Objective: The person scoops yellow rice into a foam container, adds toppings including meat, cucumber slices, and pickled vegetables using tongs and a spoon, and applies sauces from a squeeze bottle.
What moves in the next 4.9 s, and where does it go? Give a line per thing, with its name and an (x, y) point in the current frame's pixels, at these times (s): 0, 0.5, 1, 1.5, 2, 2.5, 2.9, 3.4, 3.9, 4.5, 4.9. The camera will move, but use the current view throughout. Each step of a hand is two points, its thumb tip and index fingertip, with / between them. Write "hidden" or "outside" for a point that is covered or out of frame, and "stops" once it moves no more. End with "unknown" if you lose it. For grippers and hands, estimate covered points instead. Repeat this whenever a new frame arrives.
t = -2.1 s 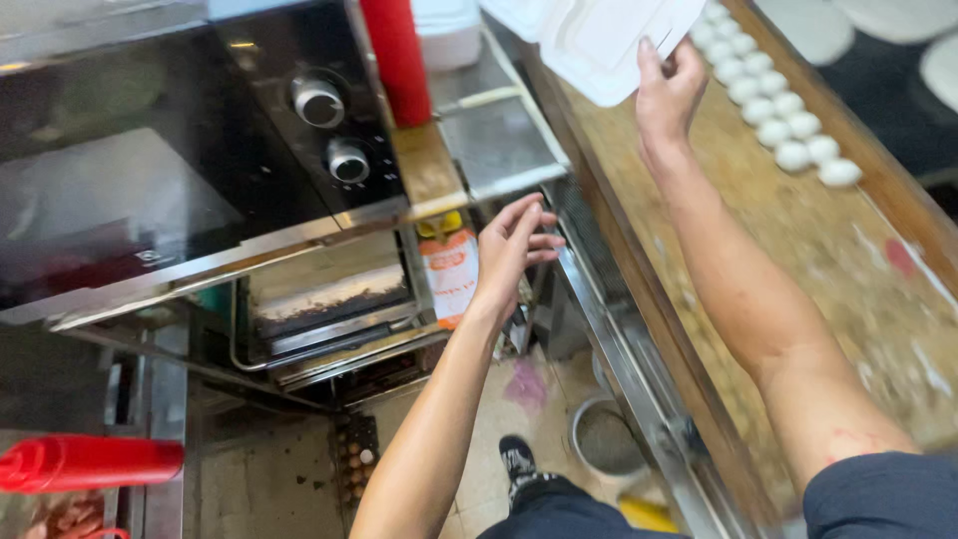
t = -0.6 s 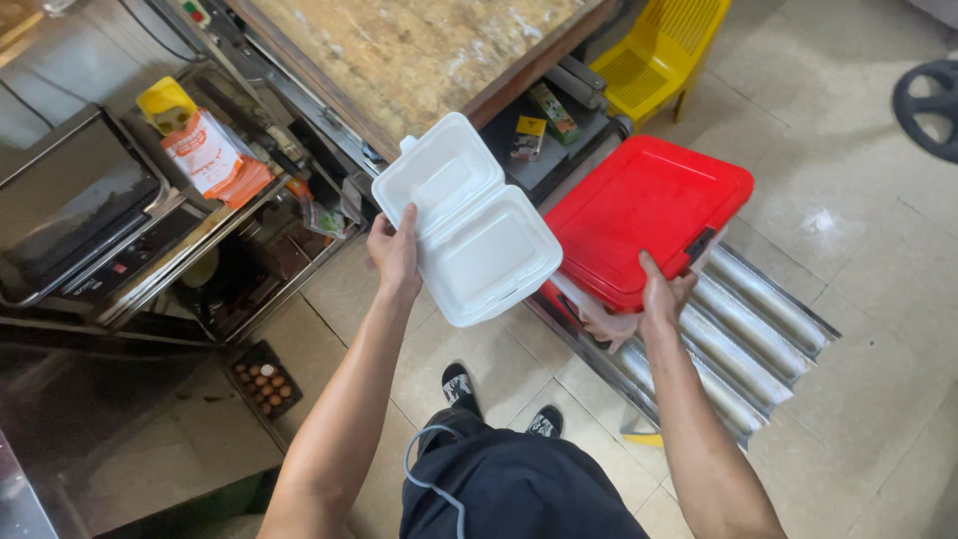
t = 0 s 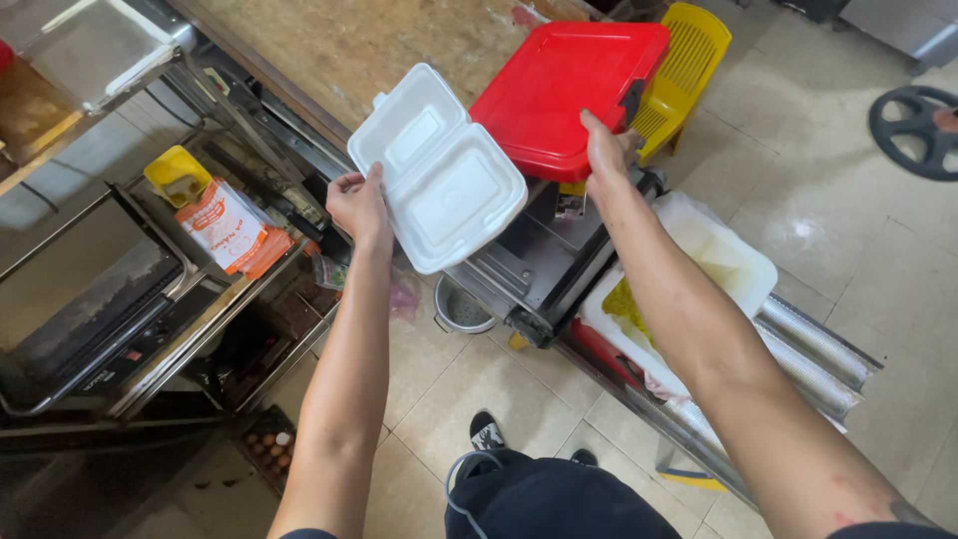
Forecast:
white foam clamshell container: (434, 166) (390, 124) (386, 139) (572, 289) (610, 309) (609, 308) (606, 303) (603, 302) (599, 304) (556, 314) (593, 295)
white foam clamshell container: (434, 166) (390, 124) (388, 150) (342, 149) stops
red plastic lid: (569, 96) (544, 141) stops
white plastic rice paddle: hidden (676, 243) (681, 265) (691, 206) (681, 190) (670, 195) (668, 199) (673, 213) (672, 222) (670, 226) (708, 230)
left hand: (377, 164)/(360, 176) (330, 106)/(313, 112) (309, 100)/(285, 111) (538, 256)/(524, 234) (566, 277)/(591, 274) (565, 276)/(588, 270) (563, 273)/(589, 267) (562, 275)/(587, 269) (559, 275)/(584, 273) (500, 282)/(508, 277) (534, 245)/(545, 242)
right hand: (587, 111)/(615, 116) (668, 183)/(663, 184) (678, 292)/(694, 288) (700, 221)/(706, 210) (692, 193)/(686, 188) (672, 204)/(668, 199) (668, 210)/(663, 206) (670, 225)/(690, 228) (674, 231)/(668, 229) (682, 233)/(693, 238) (720, 240)/(729, 258)

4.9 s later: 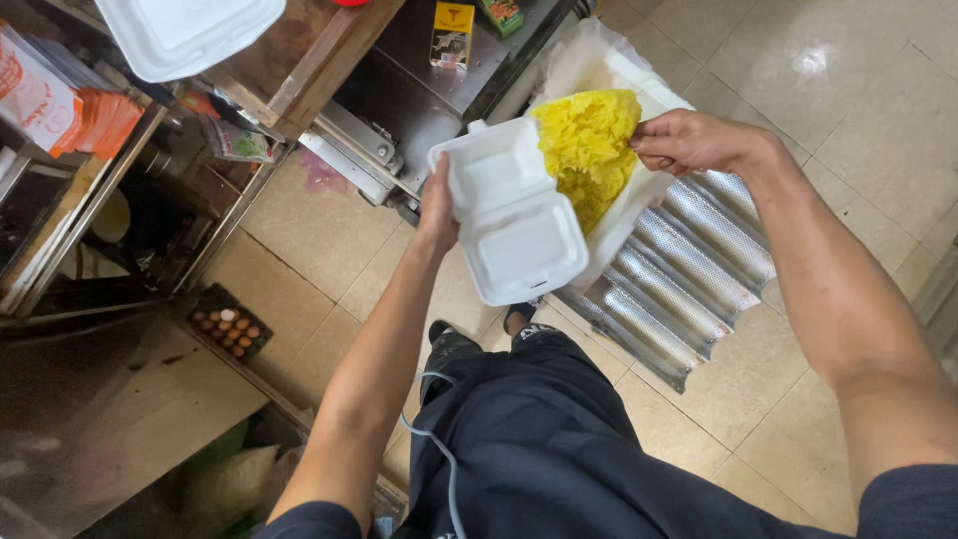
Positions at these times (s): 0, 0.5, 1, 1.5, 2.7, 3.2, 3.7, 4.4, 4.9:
white foam clamshell container: (509, 210) (532, 214) (499, 221) (489, 234) (441, 267) (436, 277) (436, 278) (446, 264) (491, 224)
white plastic rice paddle: (614, 132) (578, 133) (488, 192) (467, 229) (542, 189) (535, 205) (531, 191) (554, 165) (559, 155)
left hand: (442, 155)/(461, 154) (430, 139)/(483, 136) (444, 173)/(456, 161) (420, 188)/(441, 172) (334, 222)/(378, 204) (327, 237)/(371, 220) (333, 234)/(378, 217) (349, 214)/(399, 203) (403, 160)/(456, 159)
right hand: (632, 144)/(641, 164) (608, 163)/(607, 134) (545, 212)/(510, 183) (522, 244)/(487, 219) (555, 203)/(560, 208) (560, 218)/(561, 221) (550, 206)/(552, 219) (572, 191)/(562, 191) (588, 178)/(574, 172)

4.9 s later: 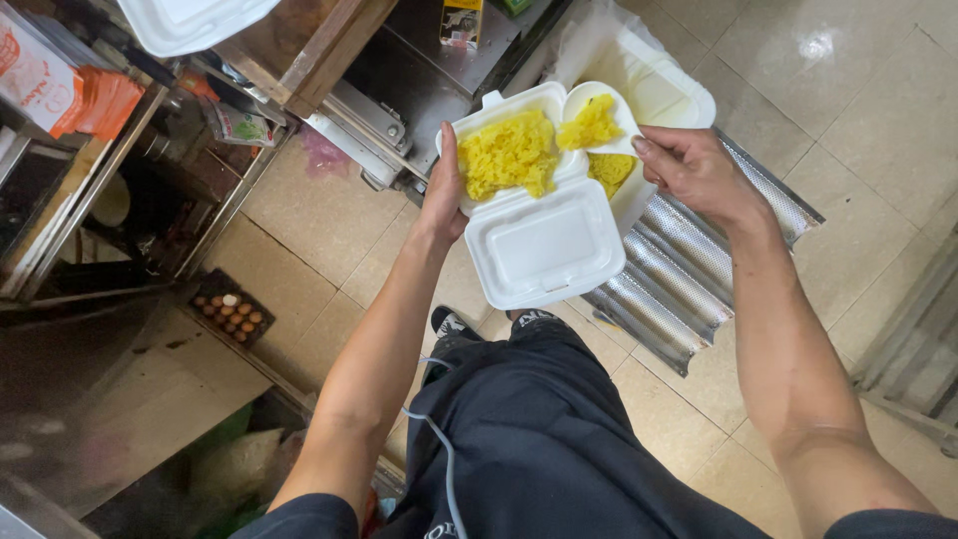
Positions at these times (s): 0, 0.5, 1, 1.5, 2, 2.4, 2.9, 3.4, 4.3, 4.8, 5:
white foam clamshell container: (528, 195) (549, 137) (540, 127) (540, 138) (544, 153) (542, 171) (564, 179) (602, 189) (592, 161) (592, 139) (604, 138)
white plastic rice paddle: (605, 123) (605, 44) (599, 20) (540, 5) (557, 12) (633, 10) (764, 48) (822, 102) (758, 48) (745, 115) (737, 114)
left hand: (445, 127)/(493, 129) (457, 87)/(497, 80) (467, 84)/(490, 75) (481, 89)/(495, 81) (488, 98)/(502, 92) (479, 106)/(505, 102) (490, 99)/(526, 105) (530, 105)/(559, 113) (496, 100)/(529, 104) (489, 81)/(522, 89) (500, 80)/(532, 88)
right hand: (635, 145)/(618, 140) (631, 99)/(633, 38) (596, 84)/(606, 80) (563, 52)/(587, 55) (587, 60)/(603, 69) (613, 73)/(611, 73) (711, 102)/(709, 104) (771, 125)/(754, 129) (733, 69)/(723, 79) (707, 131)/(737, 148) (702, 128)/(736, 144)

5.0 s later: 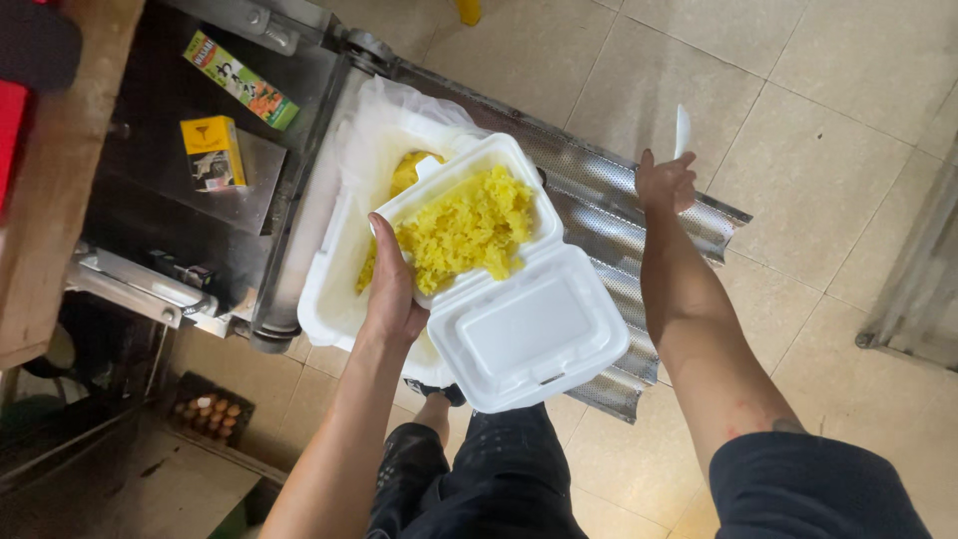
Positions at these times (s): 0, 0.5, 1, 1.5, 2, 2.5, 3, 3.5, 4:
white foam clamshell container: (498, 273) (514, 255) (388, 414) outside outside outside outside outside hidden
white plastic rice paddle: (683, 132) (672, 166) (477, 378) outside outside outside outside outside (50, 224)
left hand: (375, 218)/(426, 197) (367, 208)/(438, 178) (285, 467)/(308, 400) outside outside outside outside outside outside
right hand: (648, 153)/(689, 162) (632, 214)/(664, 179) (447, 420)/(422, 382) outside outside outside outside outside/(14, 317) (46, 293)/(61, 248)

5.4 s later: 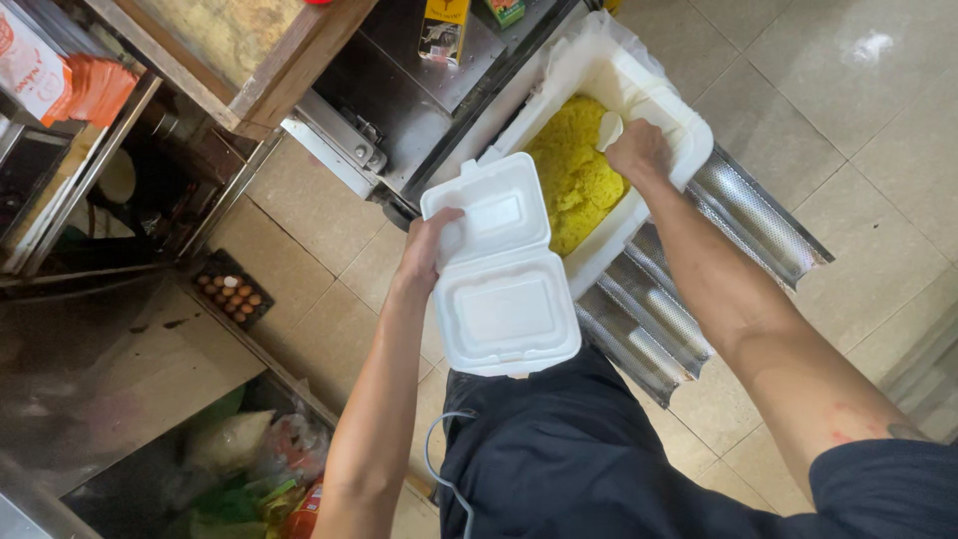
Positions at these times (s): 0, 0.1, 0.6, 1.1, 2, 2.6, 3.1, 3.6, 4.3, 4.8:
white foam clamshell container: (497, 265) (494, 271) (522, 274) (527, 263) (500, 266) (552, 284) (510, 292) (471, 293) (490, 292) (497, 289)
white plastic rice paddle: (609, 132) (607, 134) (589, 133) (570, 134) (592, 155) (570, 233) (506, 270) (592, 155) (586, 170) (553, 170)
left hand: (456, 213)/(465, 214) (458, 215)/(467, 217) (473, 224)/(474, 221) (474, 223)/(471, 218) (448, 231)/(453, 220) (480, 226)/(505, 214) (460, 246)/(469, 230) (397, 256)/(417, 245) (416, 249)/(445, 240) (419, 246)/(445, 237)
right hand: (615, 147)/(626, 142) (615, 146)/(624, 146) (589, 138)/(586, 143) (574, 131)/(573, 140) (604, 165)/(601, 183) (569, 308)/(581, 252) (538, 323)/(529, 278) (612, 177)/(614, 173) (598, 182)/(596, 191) (564, 181)/(566, 195)

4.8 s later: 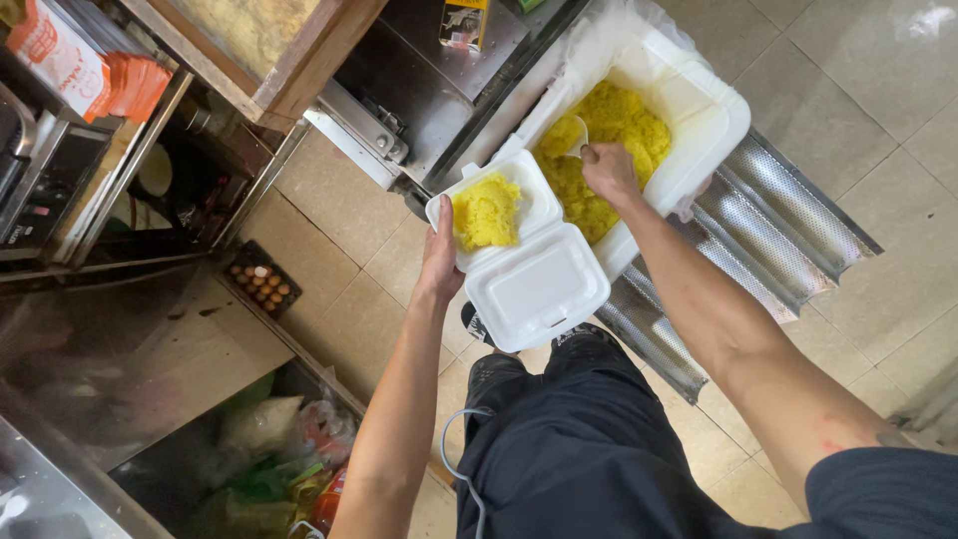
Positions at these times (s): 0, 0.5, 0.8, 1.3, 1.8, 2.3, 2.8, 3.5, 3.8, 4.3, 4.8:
white foam clamshell container: (516, 249) (523, 225) (553, 215) (568, 209) (544, 206) (515, 209) (500, 189) (420, 202) (375, 220) (366, 200) (367, 213)
white plastic rice paddle: (573, 138) (613, 146) (604, 142) (566, 169) (682, 118) (607, 153) (595, 132) (591, 235) hidden hidden hidden
left hand: (443, 199)/(466, 196) (440, 179)/(473, 173) (478, 165)/(504, 158) (513, 179)/(506, 159) (462, 176)/(481, 158) (406, 224)/(448, 183) (447, 240)/(463, 182) (396, 217)/(413, 197) (352, 236)/(368, 213) (341, 218)/(360, 196) (341, 230)/(359, 210)
right hand: (585, 148)/(585, 164) (626, 166)/(619, 162) (619, 204)/(624, 157) (599, 234)/(598, 182) (656, 195)/(664, 159) (575, 194)/(547, 195) (515, 187)/(519, 169) (567, 121)/(581, 113) outside outside (494, 4)/outside

